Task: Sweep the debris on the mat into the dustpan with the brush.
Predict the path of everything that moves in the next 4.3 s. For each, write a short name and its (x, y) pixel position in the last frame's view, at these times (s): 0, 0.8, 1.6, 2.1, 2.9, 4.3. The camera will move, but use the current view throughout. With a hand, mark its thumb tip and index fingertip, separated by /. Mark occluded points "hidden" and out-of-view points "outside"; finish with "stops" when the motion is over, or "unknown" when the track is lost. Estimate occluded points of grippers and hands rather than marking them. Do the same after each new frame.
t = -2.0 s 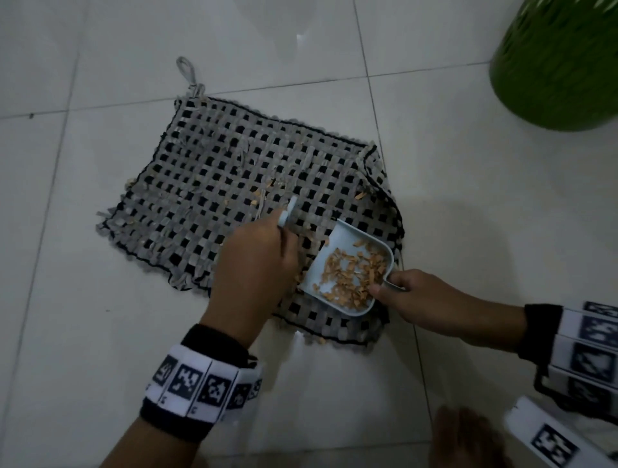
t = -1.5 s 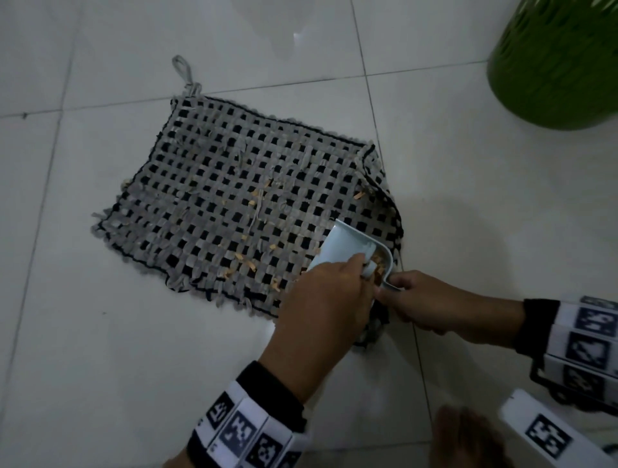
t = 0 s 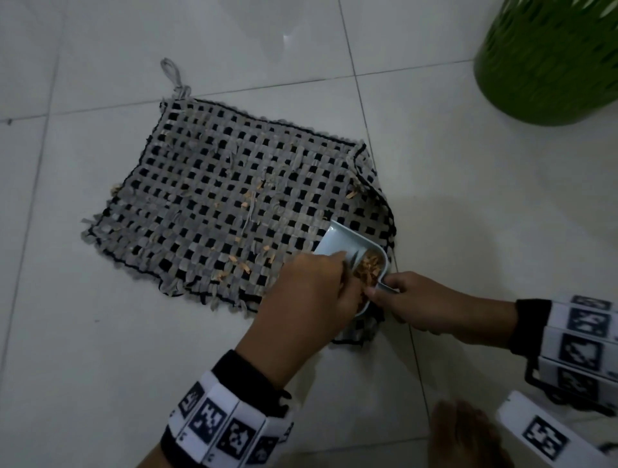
small light blue hand brush: (351, 262) (328, 193) (319, 185) (333, 179) (280, 214) (305, 234)
small light blue dustpan: (351, 261) (365, 283) (361, 281) (361, 281) (364, 282) (345, 268)
left hand: (361, 269)/(349, 277) (289, 192)/(333, 184) (307, 172)/(330, 173) (303, 165)/(340, 166) (269, 198)/(293, 201) (305, 252)/(300, 253)
right hand: (366, 283)/(372, 302) (391, 303)/(397, 325) (386, 300)/(390, 322) (386, 299)/(389, 321) (388, 300)/(392, 321) (366, 277)/(374, 294)

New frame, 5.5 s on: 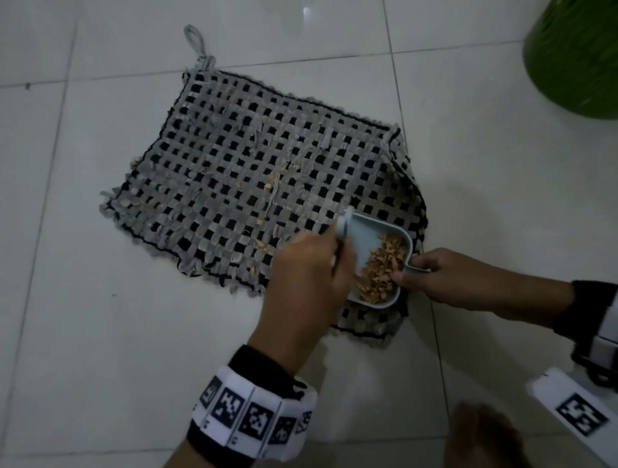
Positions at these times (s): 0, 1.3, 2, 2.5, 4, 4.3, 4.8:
small light blue hand brush: (343, 227) (251, 157) (255, 142) (255, 152) (256, 169) (249, 163) (249, 160)
small light blue dustpan: (372, 260) (308, 219) stops
left hand: (345, 238)/(341, 249) (230, 147)/(251, 151) (234, 137)/(259, 135) (237, 146)/(246, 146) (253, 156)/(251, 187) (249, 159)/(240, 185) (249, 163)/(238, 181)
right hand: (391, 268)/(397, 287) (328, 231)/(339, 259) (327, 233)/(331, 253) (326, 233)/(334, 256) (326, 233)/(339, 258) stops

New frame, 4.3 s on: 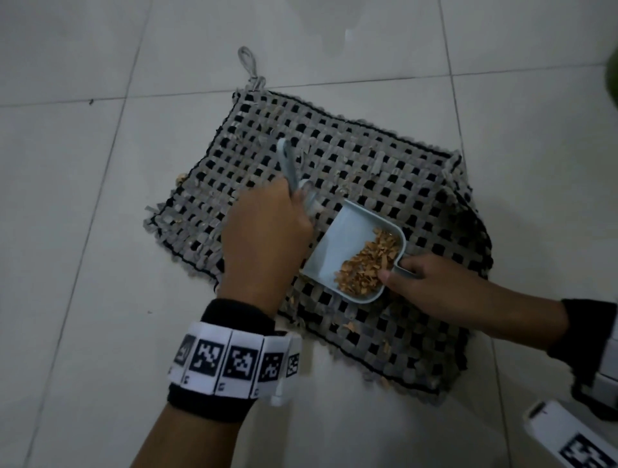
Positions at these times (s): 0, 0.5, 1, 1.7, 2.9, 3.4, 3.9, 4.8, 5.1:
small light blue hand brush: (299, 188) (299, 186) (297, 205) (293, 171) (302, 225) (312, 217) (309, 208) (307, 217) (296, 209)
small light blue dustpan: (355, 252) (355, 253) (356, 253) (357, 253) (356, 256) (359, 256) (362, 258) (365, 266) (365, 267)
left hand: (299, 185)/(288, 211) (299, 189)/(286, 206) (285, 200)/(288, 198) (280, 171)/(281, 173) (291, 222)/(296, 230) (302, 214)/(303, 227) (297, 205)/(296, 220) (304, 223)/(307, 225) (294, 207)/(302, 217)
right hand: (376, 268)/(392, 298) (377, 269)/(392, 298) (377, 270)/(395, 292) (378, 270)/(388, 292) (380, 273)/(403, 304) (382, 276)/(405, 305) (385, 278)/(404, 307) (388, 285)/(388, 300) (390, 287)/(396, 310)

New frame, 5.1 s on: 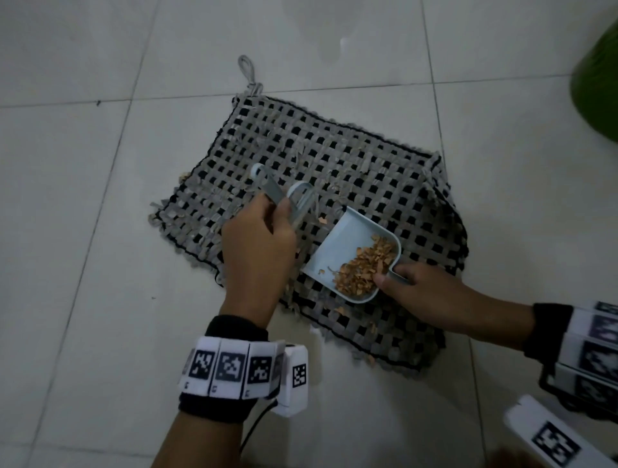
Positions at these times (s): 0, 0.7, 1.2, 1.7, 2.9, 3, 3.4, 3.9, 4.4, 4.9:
small light blue hand brush: (290, 200) (292, 196) (312, 217) (303, 200) (348, 240) (305, 230) (280, 253) (265, 255) (356, 275) (310, 271)
small light blue dustpan: (352, 255) (353, 255) (355, 258) (358, 257) (379, 269) (375, 267) (366, 287) stops
left hand: (288, 198)/(295, 208) (281, 175)/(274, 207) (305, 213)/(312, 217) (297, 204)/(304, 212) (351, 253)/(357, 245) (314, 242)/(321, 234) (284, 263)/(281, 245) (275, 266)/(286, 272) (361, 288)/(360, 284) (316, 287)/(308, 256)
right hand: (374, 272)/(379, 293) (372, 272)/(378, 292) (373, 276)/(384, 299) (379, 273)/(403, 296) (394, 285)/(401, 307) (397, 280)/(400, 301) (391, 296)/(407, 318) (389, 300)/(397, 318) (387, 302)/(401, 322) (392, 302)/(400, 322)

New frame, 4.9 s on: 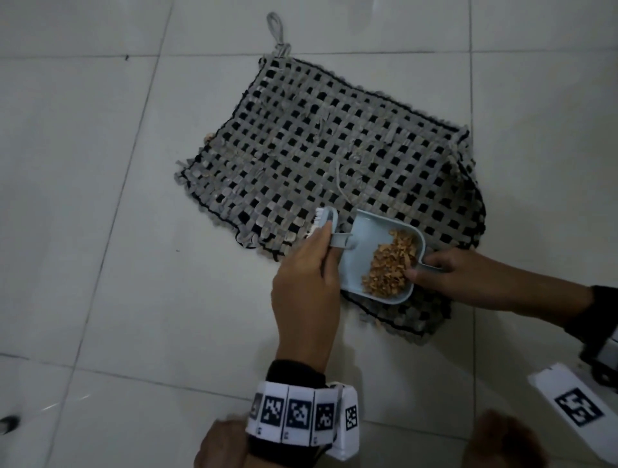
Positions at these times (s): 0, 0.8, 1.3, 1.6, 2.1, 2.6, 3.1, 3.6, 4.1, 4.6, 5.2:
small light blue hand brush: (328, 232) (334, 239) (345, 242) (352, 239) (322, 219) (369, 221) (437, 272) (364, 235) (444, 272) (399, 247) (412, 255)
small light blue dustpan: (380, 257) (405, 269) (417, 276) (418, 277) (426, 277) (437, 278) (444, 281) stops
left hand: (333, 247)/(327, 217) (340, 249)/(337, 236) (356, 253)/(357, 269) (357, 250)/(356, 239) (326, 229)/(333, 242) (366, 232)/(362, 239) (436, 284)/(433, 260) (365, 250)/(365, 256) (446, 286)/(440, 290) (397, 262)/(394, 240) (415, 266)/(411, 276)
right hand: (405, 268)/(410, 289) (432, 283)/(444, 304) (449, 291)/(455, 311) (447, 294)/(465, 318) (456, 297)/(482, 325) (467, 297)/(483, 323) (470, 296)/(477, 322) stops

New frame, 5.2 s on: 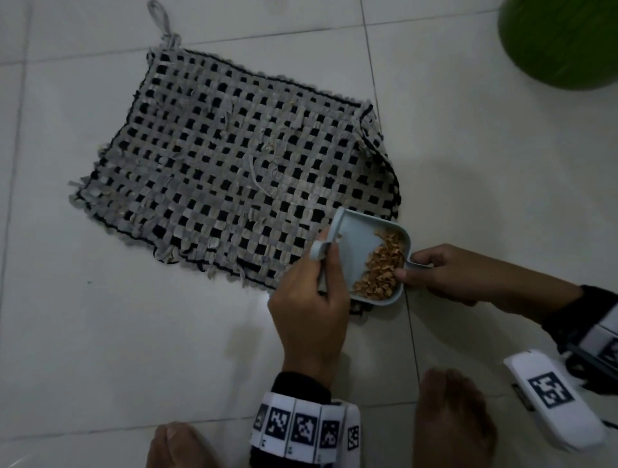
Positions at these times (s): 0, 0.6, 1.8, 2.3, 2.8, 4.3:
small light blue hand brush: (328, 239) (347, 226) (382, 244) (290, 212) (306, 204) (303, 289)
small light blue dustpan: (367, 257) (373, 259) (368, 254) (405, 267) (420, 296) (374, 300)
left hand: (332, 250)/(332, 260) (355, 241)/(359, 262) (382, 253)/(377, 240) (281, 204)/(288, 232) (302, 191)/(310, 216) (305, 304)/(297, 278)
right hand: (394, 267)/(400, 288) (393, 268)/(401, 287) (393, 269)/(399, 288) (436, 290)/(441, 309) (454, 321)/(466, 342) (404, 311)/(416, 327)

